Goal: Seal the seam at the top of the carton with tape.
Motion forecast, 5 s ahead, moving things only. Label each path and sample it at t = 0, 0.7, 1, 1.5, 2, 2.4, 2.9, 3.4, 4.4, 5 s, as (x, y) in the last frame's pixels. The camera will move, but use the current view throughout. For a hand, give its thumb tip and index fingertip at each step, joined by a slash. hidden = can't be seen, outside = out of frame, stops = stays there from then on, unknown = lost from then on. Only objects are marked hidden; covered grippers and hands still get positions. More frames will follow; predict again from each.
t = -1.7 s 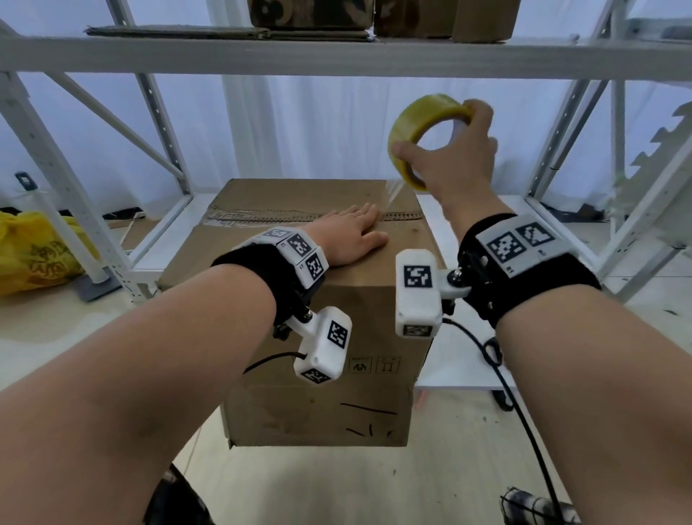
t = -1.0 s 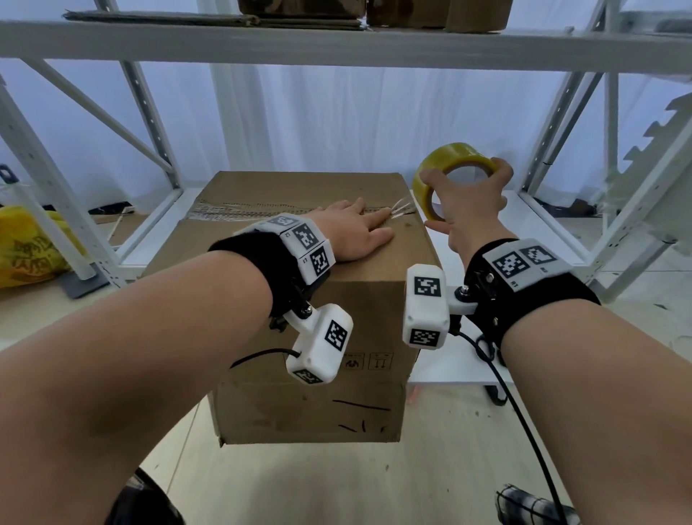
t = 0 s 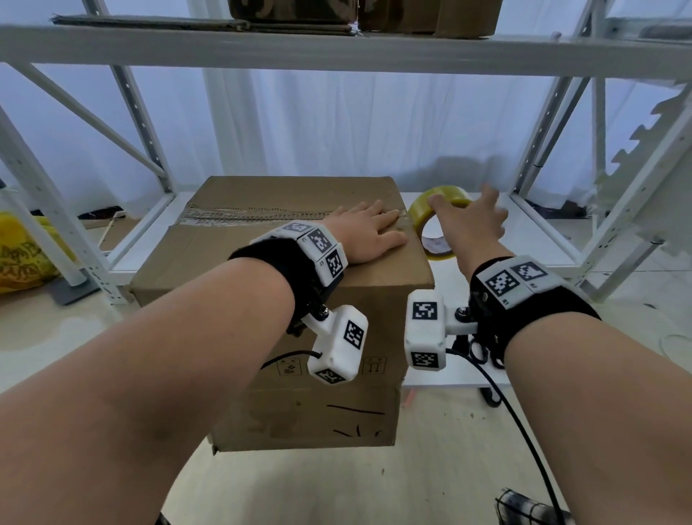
large brown cardboard carton: (294, 290) (290, 296) (294, 297) (286, 317) (281, 324) (281, 322) (281, 267) (261, 269) (303, 259) (293, 250)
yellowish roll of clear tape: (443, 222) (443, 246) stops
left hand: (404, 234)/(394, 211) (234, 228)/(238, 215) (243, 233)/(213, 218) (282, 303)/(289, 250) (259, 283)/(177, 234) (169, 255)/(124, 277) (251, 187)/(153, 163) (280, 235)/(251, 218) (323, 275)/(327, 218) (284, 252)/(251, 200)
right hand: (436, 198)/(475, 188) (369, 220)/(374, 220) (373, 228)/(379, 225) (386, 250)/(392, 264) (397, 262)/(393, 270) (388, 258)/(397, 243) (372, 251)/(382, 280) (320, 235)/(331, 258) (381, 184)/(388, 189) (361, 202)/(362, 208)

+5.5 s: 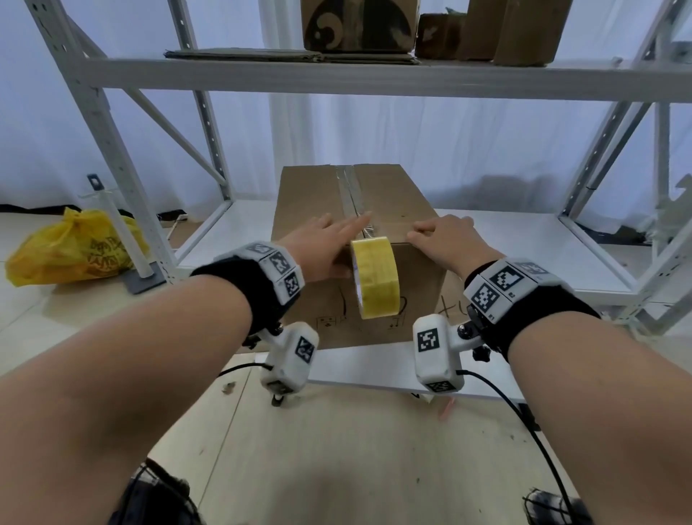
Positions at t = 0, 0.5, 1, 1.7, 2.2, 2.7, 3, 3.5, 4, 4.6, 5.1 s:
yellowish roll of clear tape: (375, 277) (375, 277) (374, 292) (370, 325) (370, 320) (371, 319) (371, 321) (373, 317) (371, 319) (372, 324) (354, 322)
left hand: (353, 273)/(367, 209) (345, 266)/(373, 230) (345, 267)/(373, 231) (371, 246)/(369, 241) (375, 252)/(380, 220) (377, 261)/(380, 220) (376, 250)/(382, 221) (380, 269)/(382, 219) (380, 256)/(384, 216) (380, 273)/(382, 218) (373, 241)/(382, 219)
right hand: (409, 232)/(411, 225) (411, 229)/(415, 227) (378, 253)/(390, 266) (370, 288)/(382, 298) (362, 283)/(374, 297) (360, 288)/(372, 297) (358, 298)/(370, 309) (361, 293)/(373, 306) (358, 286)/(372, 303) (365, 302)/(376, 315) (416, 205)/(416, 221)

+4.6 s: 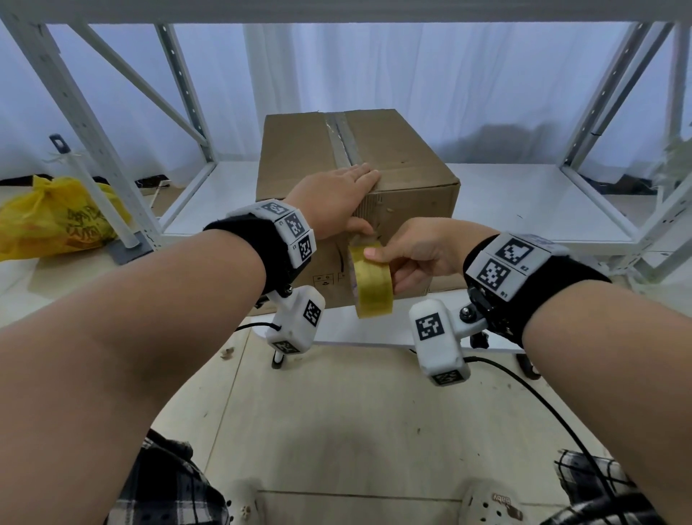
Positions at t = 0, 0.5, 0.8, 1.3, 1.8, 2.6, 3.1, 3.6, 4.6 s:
large brown cardboard carton: (355, 196) (348, 198) (346, 199) (340, 200) stops
yellowish roll of clear tape: (371, 279) (351, 278) (351, 278) (351, 278) (351, 278) (351, 278) (351, 278) (351, 278) (344, 291)
black-handled scissors: hidden hidden hidden hidden (543, 307) (534, 293) (472, 148) (368, 193) (436, 259)
left hand: (377, 226)/(378, 164) (368, 190)/(378, 166) (361, 199)/(354, 165) (378, 194)/(371, 164) (499, 241)/(505, 222) (492, 251)/(487, 255) (418, 210)/(426, 209) (339, 227)/(318, 215) (337, 237)/(335, 249)
right hand: (363, 258)/(375, 271) (416, 146)/(416, 165) (408, 169)/(405, 160) (416, 173)/(420, 164) (545, 270)/(542, 271) (533, 292)/(551, 283) (458, 179)/(470, 159) (362, 221)/(371, 199) (433, 279)/(441, 272)

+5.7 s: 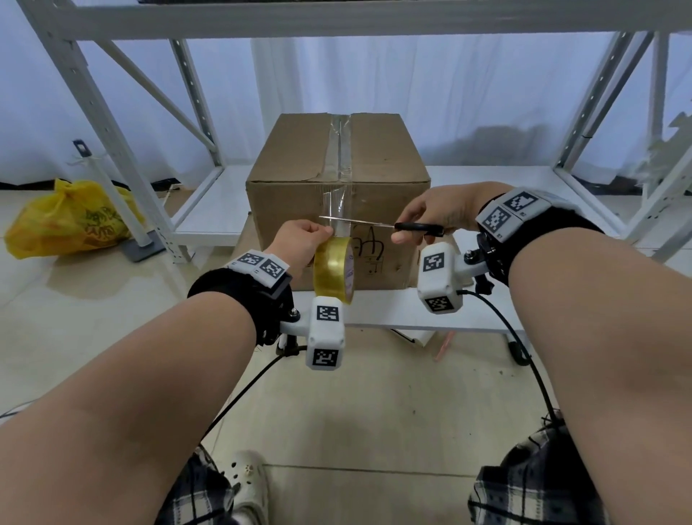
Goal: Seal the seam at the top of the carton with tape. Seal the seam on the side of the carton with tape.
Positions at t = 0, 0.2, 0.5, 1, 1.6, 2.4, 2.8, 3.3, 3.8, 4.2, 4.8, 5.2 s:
yellowish roll of clear tape: (334, 270) (334, 268) (333, 269) (327, 271) (349, 296) (500, 248) (503, 242) (505, 249) (498, 244) stops
black-handled scissors: (391, 225) (383, 225) (384, 227) (385, 227) (432, 252) (547, 290) (555, 291) (535, 293) hidden hidden hidden hidden
left hand: (333, 226)/(331, 237) (332, 227)/(330, 236) (332, 227)/(331, 239) (332, 231)/(328, 241) (363, 269)/(356, 266) (519, 254)/(516, 249) (498, 263)/(517, 265) (495, 265)/(529, 239) (457, 195)/(495, 178) (299, 158)/(296, 135) (307, 168)/(300, 166) (319, 183)/(319, 164)
right hand: (386, 240)/(391, 240) (380, 239)/(385, 237) (384, 241)/(385, 235) (386, 244)/(389, 234) (431, 272)/(441, 269) (539, 306)/(551, 307) (553, 298)/(567, 299) (529, 289)/(543, 288) (508, 214)/(511, 204) (384, 149)/(383, 148) (356, 163)/(367, 165) (327, 199)/(332, 168)

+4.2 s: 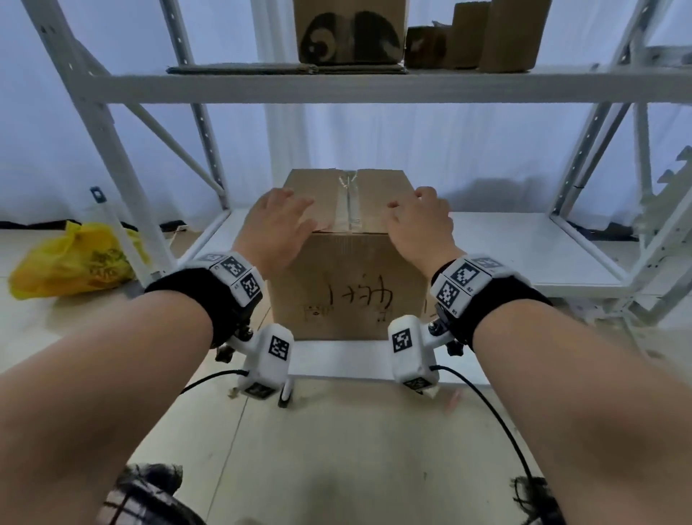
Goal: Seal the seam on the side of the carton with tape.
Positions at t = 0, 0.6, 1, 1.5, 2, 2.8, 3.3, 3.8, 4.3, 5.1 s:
large brown cardboard carton: (348, 249) (349, 254) (351, 254) (351, 252) (349, 253) (347, 254) (344, 256) (305, 269) (312, 269) (308, 275)
left hand: (312, 217)/(309, 195) (319, 225)/(311, 222) (331, 239)/(329, 220) (338, 250)/(340, 225) (345, 245)/(349, 228) (374, 227)/(358, 212) (311, 225)/(302, 223) (267, 241)/(260, 268) (336, 260)/(340, 240) (330, 211)/(325, 203)
right hand: (393, 209)/(391, 207) (366, 220)/(374, 220) (338, 255)/(342, 224) (343, 249)/(344, 233) (350, 251)/(349, 227) (389, 224)/(374, 219) (392, 224)/(420, 225) (353, 221)/(374, 210) (365, 222)/(378, 210) (381, 222)/(378, 210)

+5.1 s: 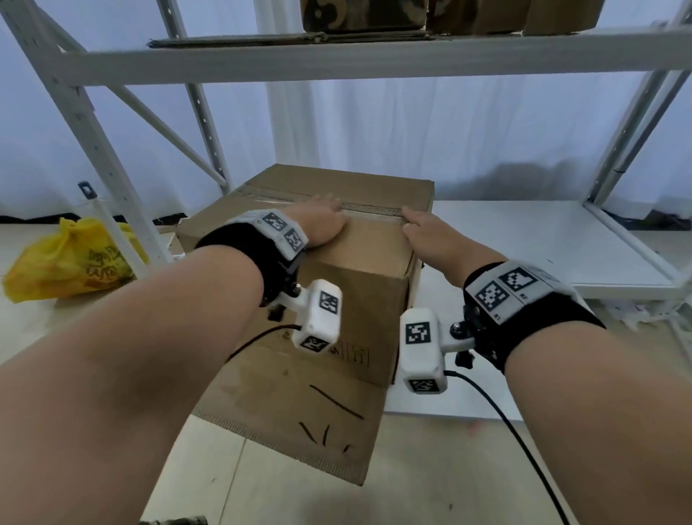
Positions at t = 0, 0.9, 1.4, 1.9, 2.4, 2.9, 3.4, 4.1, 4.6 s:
large brown cardboard carton: (319, 281) (329, 289) (330, 285) (321, 281) (316, 296) (315, 283) (329, 279) (357, 265) (354, 260)
left hand: (345, 213)/(339, 201) (292, 216)/(296, 204) (246, 213)/(239, 209) (320, 225)/(295, 214) (305, 244)/(291, 236) (300, 238)/(252, 223) (301, 241)/(278, 248) (338, 221)/(325, 239) (486, 265)/(444, 224)
right hand: (407, 227)/(403, 210) (367, 221)/(376, 207) (398, 219)/(394, 207) (396, 219)/(391, 212) (379, 249)/(375, 252) (390, 226)/(409, 203) (371, 242)/(403, 221) (442, 223)/(439, 221) (511, 306)/(532, 319)

